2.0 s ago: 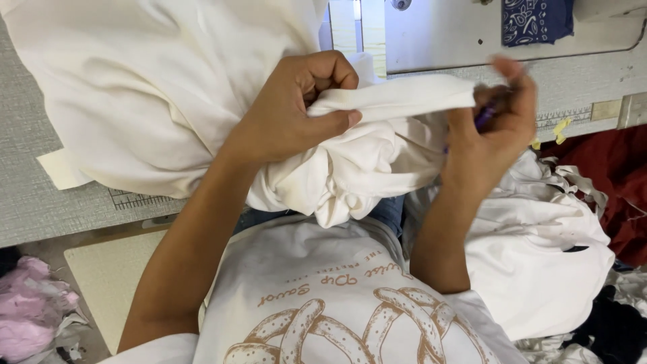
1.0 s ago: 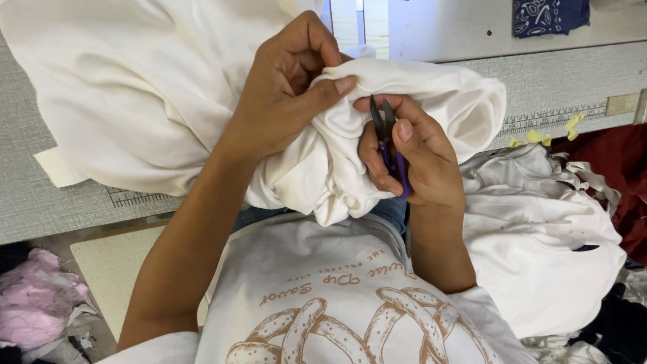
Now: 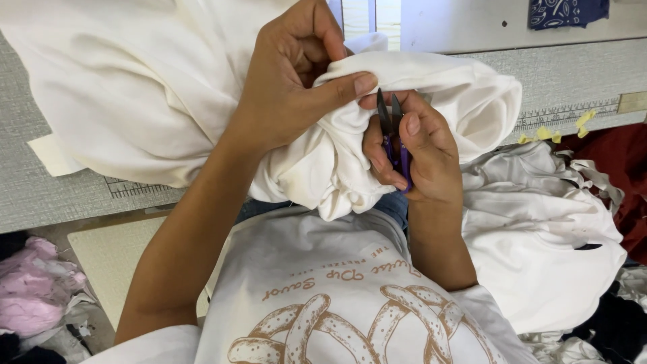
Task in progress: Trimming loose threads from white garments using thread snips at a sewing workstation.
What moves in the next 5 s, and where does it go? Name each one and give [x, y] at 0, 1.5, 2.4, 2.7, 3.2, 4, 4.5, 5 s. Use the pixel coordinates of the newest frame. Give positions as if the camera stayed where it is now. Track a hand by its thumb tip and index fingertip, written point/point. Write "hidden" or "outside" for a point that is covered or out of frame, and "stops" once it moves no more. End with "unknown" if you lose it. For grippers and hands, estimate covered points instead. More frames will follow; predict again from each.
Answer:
white garment: [332, 140] [328, 142] [329, 143] [331, 140] [345, 138] [352, 141] [349, 134] [358, 134]
purple thread snips: [395, 139] [393, 138] [391, 135] [396, 137] [481, 137] [518, 106] [515, 107] [560, 135]
left hand: [381, 78]/[336, 65] [378, 79]/[344, 64] [379, 82]/[346, 67] [368, 68]/[352, 52] [360, 76]/[362, 61] [387, 87]/[350, 83] [366, 60]/[356, 57] [365, 57]/[347, 61]
right hand: [410, 116]/[367, 106] [408, 115]/[368, 115] [405, 115]/[373, 117] [416, 121]/[379, 117] [445, 105]/[470, 76] [497, 76]/[495, 61] [472, 88]/[474, 91] [531, 103]/[526, 106]

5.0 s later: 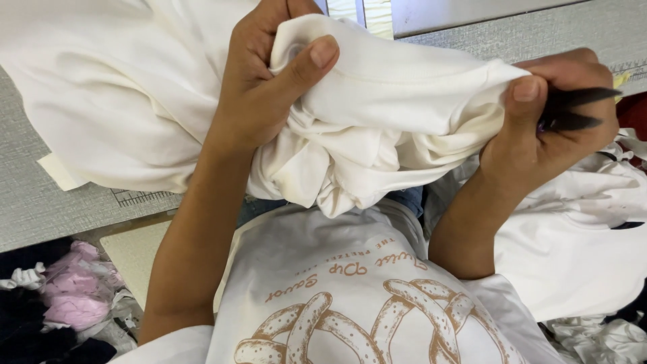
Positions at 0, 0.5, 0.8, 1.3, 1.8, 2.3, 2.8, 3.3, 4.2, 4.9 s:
white garment: [339, 126] [339, 126] [334, 127] [329, 128] [331, 126] [316, 125] [315, 125] [315, 130] [317, 126] [318, 125]
purple thread snips: [566, 109] [548, 133] [543, 124] [532, 98] [545, 102] [375, 140] [372, 138] [374, 132] stops
left hand: [332, 43]/[318, 49] [338, 45]/[320, 51] [338, 37]/[319, 62] [325, 21]/[284, 73] [344, 51]/[317, 71] [348, 47]/[310, 84] [351, 52]/[336, 80] [358, 63]/[350, 83] [347, 52]/[319, 72] [343, 52]/[322, 69]
right hand: [527, 75]/[528, 78] [541, 93]/[534, 81] [536, 82]/[532, 72] [524, 61]/[516, 60] [585, 105]/[584, 33] [390, 115]/[339, 91] [390, 109]/[335, 91] [380, 101]/[351, 109] [395, 102]/[347, 110] [397, 102]/[353, 116]

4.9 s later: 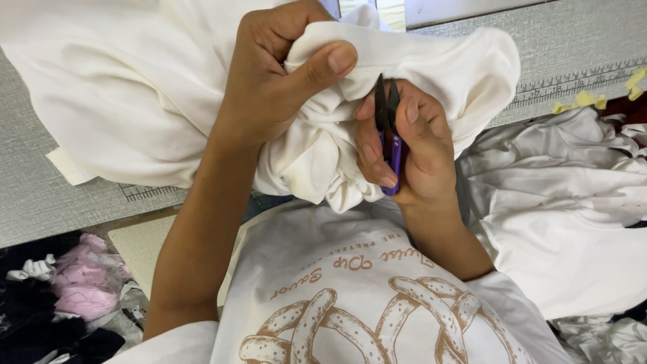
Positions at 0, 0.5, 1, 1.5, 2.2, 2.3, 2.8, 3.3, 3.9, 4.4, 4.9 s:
white garment: [326, 123] [326, 122] [325, 123] [325, 123] [327, 123] [327, 122] [328, 123] [327, 123] [327, 122] [335, 129] [321, 143]
purple thread snips: [388, 133] [388, 132] [391, 130] [389, 133] [391, 133] [393, 130] [392, 133] [393, 132] [394, 130] [403, 125] [544, 26]
left hand: [353, 48]/[331, 65] [351, 45]/[327, 65] [357, 50]/[329, 66] [352, 44]/[333, 64] [355, 50]/[335, 63] [361, 53]/[336, 66] [357, 51]/[339, 61] [355, 48]/[333, 61] [352, 46]/[332, 60] [364, 69]/[349, 74] [312, 87]/[318, 84]
right hand: [408, 100]/[362, 114] [408, 98]/[360, 112] [414, 96]/[365, 108] [409, 97]/[360, 112] [411, 97]/[361, 112] [417, 99]/[364, 108] [410, 95]/[366, 116] [410, 95]/[365, 115] [416, 95]/[364, 112] [415, 85]/[380, 111] [500, 13]/[522, 6]

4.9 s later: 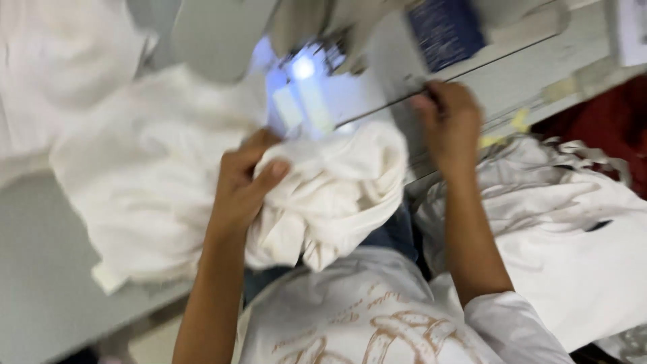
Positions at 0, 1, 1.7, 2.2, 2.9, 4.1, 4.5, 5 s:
white garment: [298, 197] [340, 195] [352, 172] [348, 171] [345, 171] [337, 165] [344, 177] [342, 172]
purple thread snips: [435, 99] [463, 97] stops
left hand: [285, 160]/[292, 157] [336, 178]/[341, 176] [345, 174]/[346, 182] [330, 163]/[332, 172] [334, 168]/[334, 176] [355, 169]/[347, 156] [346, 158]/[343, 156] [349, 158]/[349, 148]
right hand: [412, 93]/[429, 85] [394, 183]/[395, 173] [386, 151]/[382, 150] [389, 148]/[380, 143] [375, 142]/[370, 143] [366, 153]/[360, 152] [375, 124]/[368, 126] [370, 152]/[377, 140]

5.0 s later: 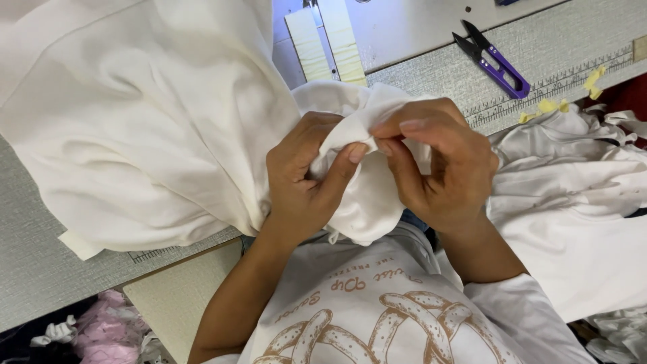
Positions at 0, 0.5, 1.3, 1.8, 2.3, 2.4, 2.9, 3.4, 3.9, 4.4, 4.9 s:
white garment: [352, 162] [350, 165] [362, 160] [354, 161] [357, 167] [362, 167] [364, 162] [364, 165] [366, 165] [362, 165] [370, 172]
left hand: [360, 145]/[360, 131] [359, 144]/[353, 145] [340, 140]/[328, 170] [367, 159]/[360, 158] [372, 164]/[362, 158] [364, 160]/[369, 155] [367, 160]/[368, 155] [369, 160]/[365, 160] [367, 159]/[365, 156] [369, 160]/[365, 160] [370, 154]/[367, 157]
right hand: [385, 135]/[399, 125] [383, 134]/[378, 136] [543, 67]/[533, 64] [392, 158]/[387, 145] [397, 149]/[391, 145] [424, 121]/[410, 130] [406, 154]/[399, 139] [404, 145]/[397, 143] [413, 159]/[403, 152] [396, 148]/[389, 150] [472, 167]/[445, 179]

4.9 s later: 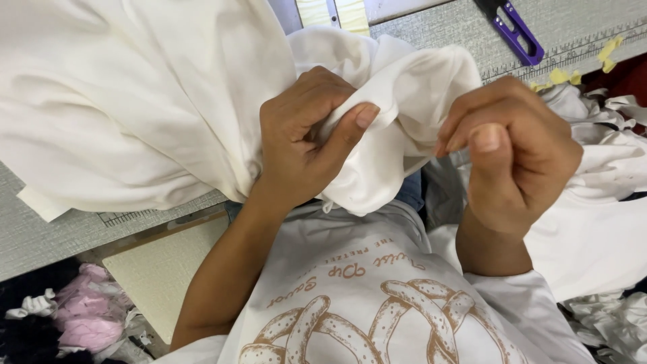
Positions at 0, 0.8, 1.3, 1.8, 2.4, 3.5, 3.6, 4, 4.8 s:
left hand: [371, 109]/[367, 115] [373, 110]/[362, 120] [371, 111]/[363, 120] [368, 106]/[350, 121] [368, 101]/[351, 121] [368, 94]/[340, 134] [370, 93]/[340, 133] [368, 95]/[349, 127] [368, 94]/[338, 134]
right hand: [486, 124]/[451, 143] [413, 98]/[402, 100] [402, 112]/[398, 99] [403, 105]/[392, 108] [430, 129]/[427, 141] [467, 56]/[458, 68] [463, 68]/[447, 92] [394, 111]/[448, 112] [416, 85]/[421, 92]

